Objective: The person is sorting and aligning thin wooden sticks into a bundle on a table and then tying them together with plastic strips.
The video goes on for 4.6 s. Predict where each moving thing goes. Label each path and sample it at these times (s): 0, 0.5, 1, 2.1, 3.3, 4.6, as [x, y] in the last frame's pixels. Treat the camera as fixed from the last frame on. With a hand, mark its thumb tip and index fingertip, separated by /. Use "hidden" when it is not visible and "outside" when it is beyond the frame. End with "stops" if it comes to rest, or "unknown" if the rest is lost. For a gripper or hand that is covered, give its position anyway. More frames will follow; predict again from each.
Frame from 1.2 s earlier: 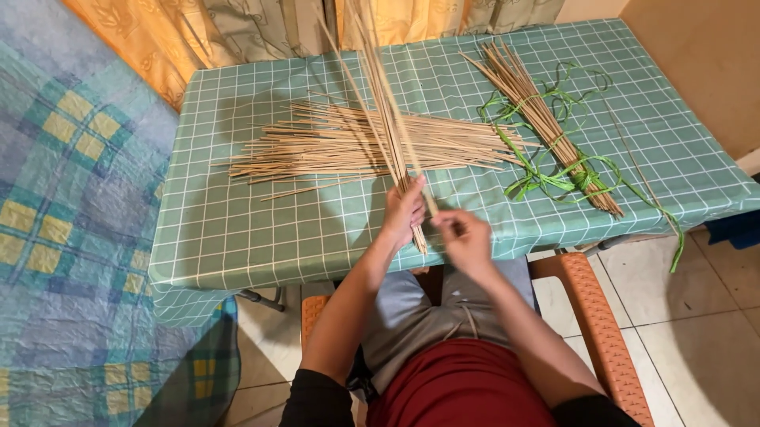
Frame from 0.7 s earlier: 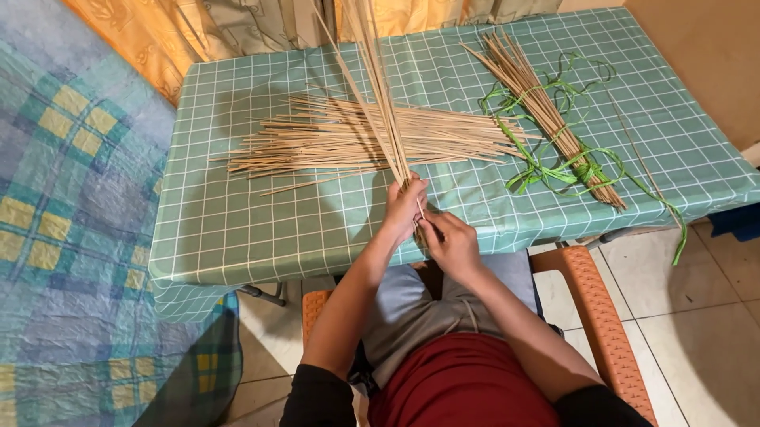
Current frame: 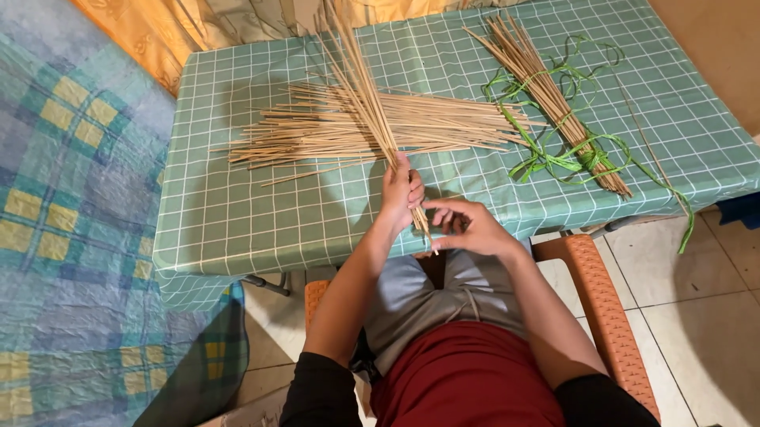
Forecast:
bundle of thin wooden sticks: [373, 109] [393, 109] [395, 110] [392, 104] [398, 104] [401, 108]
left hand: [397, 151]/[406, 169] [395, 151]/[416, 167] [390, 153]/[421, 166] [397, 154]/[420, 154] [403, 153]/[425, 144] [389, 150]/[423, 161]
right hand: [432, 245]/[426, 204] [421, 235]/[428, 211] [418, 244]/[428, 224] [451, 195]/[445, 189] [544, 146]/[538, 142] [460, 200]/[457, 193]

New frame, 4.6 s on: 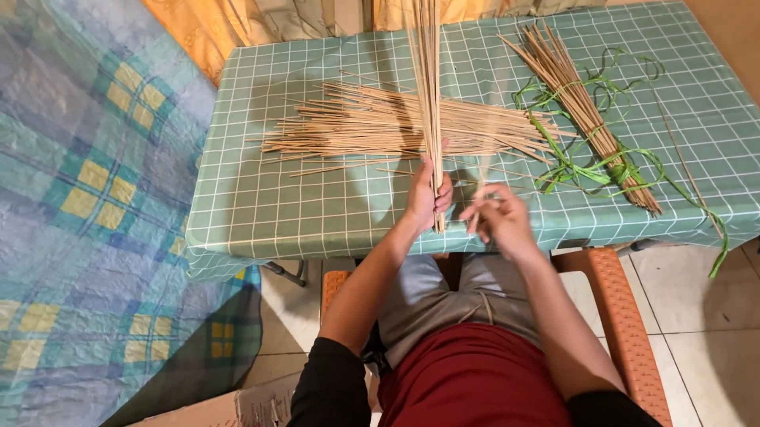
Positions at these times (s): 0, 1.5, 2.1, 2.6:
right hand: [482, 202]/[479, 194] [433, 245]/[457, 235] [480, 191]/[485, 180] [500, 171]/[500, 169]

